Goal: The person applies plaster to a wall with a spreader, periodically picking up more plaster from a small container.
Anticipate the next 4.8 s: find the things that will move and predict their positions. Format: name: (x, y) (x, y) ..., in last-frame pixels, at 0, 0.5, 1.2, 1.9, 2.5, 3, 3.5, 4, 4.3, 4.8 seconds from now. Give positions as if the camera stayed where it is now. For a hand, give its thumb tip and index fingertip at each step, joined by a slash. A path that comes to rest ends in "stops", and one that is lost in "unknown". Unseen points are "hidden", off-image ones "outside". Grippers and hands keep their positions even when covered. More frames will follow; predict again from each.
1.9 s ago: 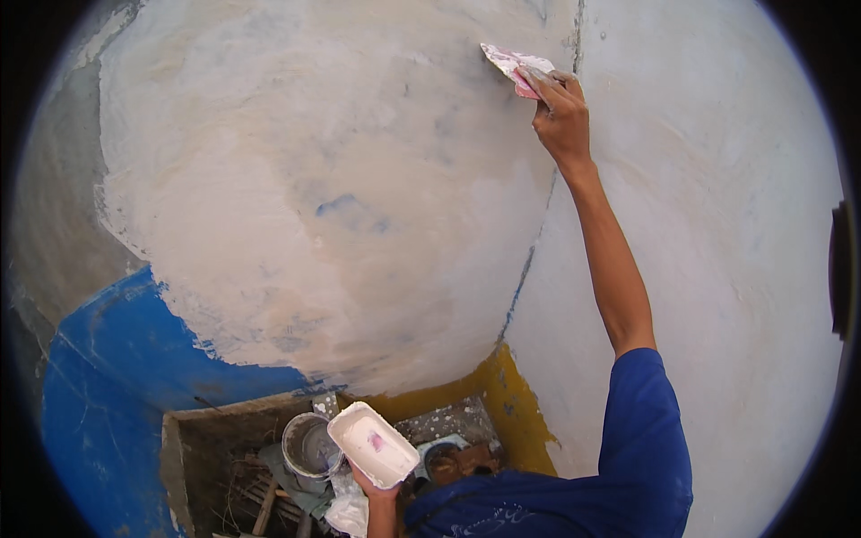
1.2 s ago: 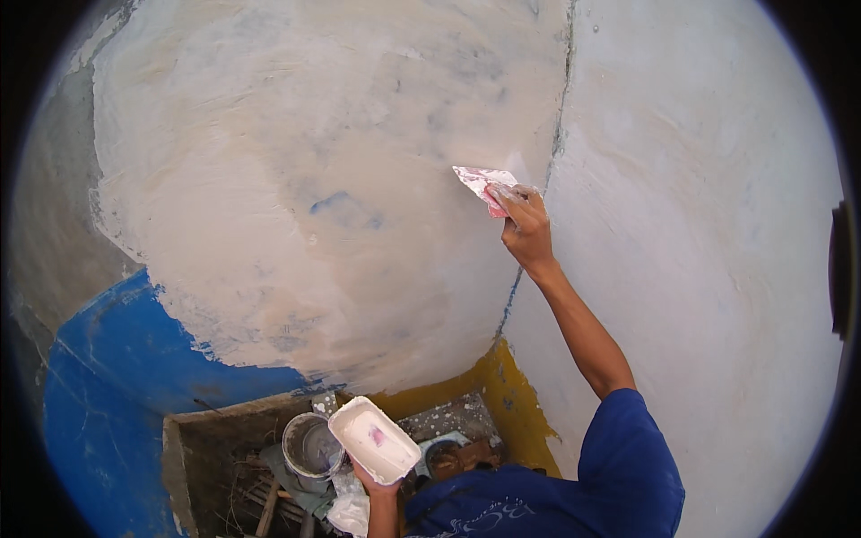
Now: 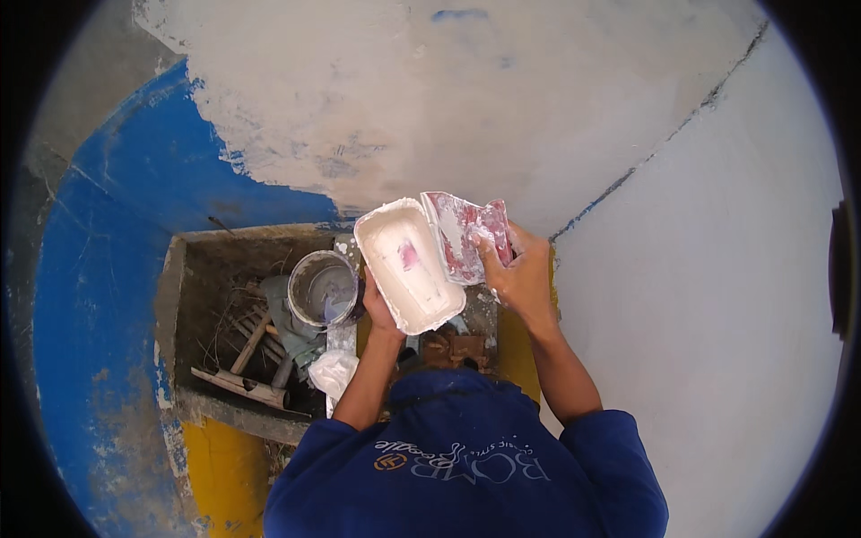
red plaster spreader: (465, 235) (425, 266) (460, 252) (473, 273) hidden hidden hidden hidden hidden hidden
white rectangular plaster container: (408, 265) (424, 266) (447, 263) (471, 274) (436, 281) (434, 280) (441, 281) (435, 283) (442, 282) (441, 287)
left hand: (368, 263)/(400, 239) (380, 264)/(409, 241) (404, 255)/(437, 242) (431, 257)/(461, 249) (407, 273)/(436, 260) (405, 274)/(433, 261) (410, 279)/(438, 266) (404, 282)/(427, 268) (408, 281)/(432, 267) (408, 284)/(435, 270)
right hand: (486, 238)/(485, 225) (435, 268)/(438, 264) (465, 251)/(470, 252) (476, 264)/(477, 264) unknown

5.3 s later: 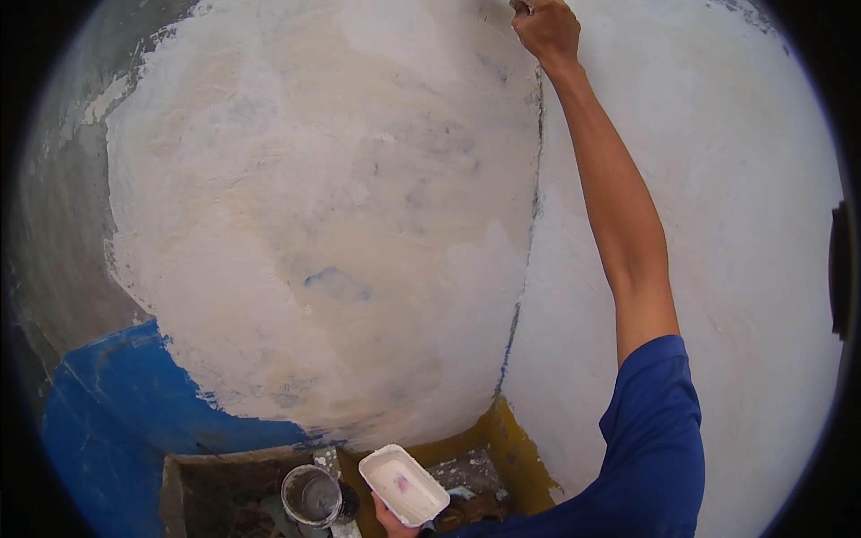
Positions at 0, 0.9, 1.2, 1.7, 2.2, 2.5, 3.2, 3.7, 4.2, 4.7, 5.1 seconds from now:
red plaster spreader: (522, 5) (498, 20) (488, 20) (486, 122) (493, 125) (497, 126) (499, 48) (496, 91) (491, 125) (497, 30) (507, 29)
right hand: (518, 11)/(511, 0) (516, 38)/(498, 19) (504, 26)/(488, 17) (501, 149)/(485, 125) outside (522, 145)/(503, 121) (519, 81)/(504, 51) (521, 110)/(502, 82) (511, 147)/(495, 117) (524, 47)/(504, 30) (525, 60)/(510, 30)

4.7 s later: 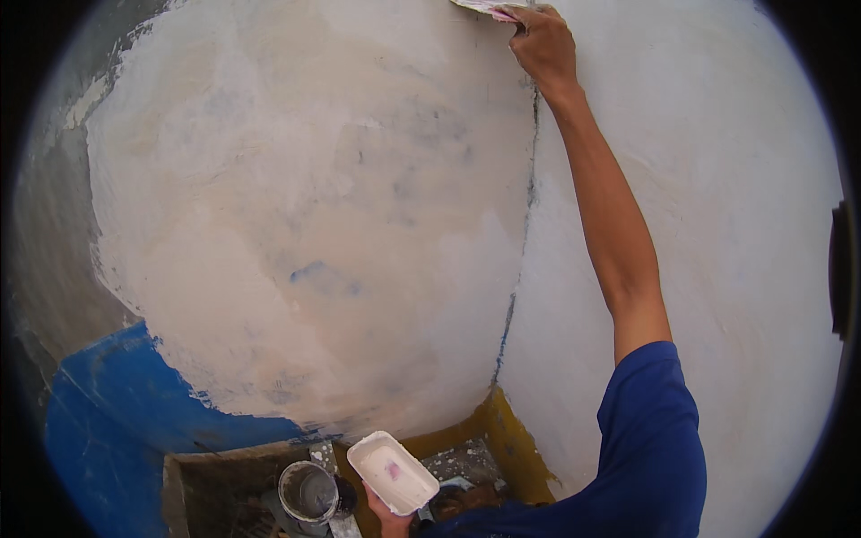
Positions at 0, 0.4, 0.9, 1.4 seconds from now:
right hand: (521, 25)/(500, 8) (523, 38)/(506, 7) outside (509, 23)/outside

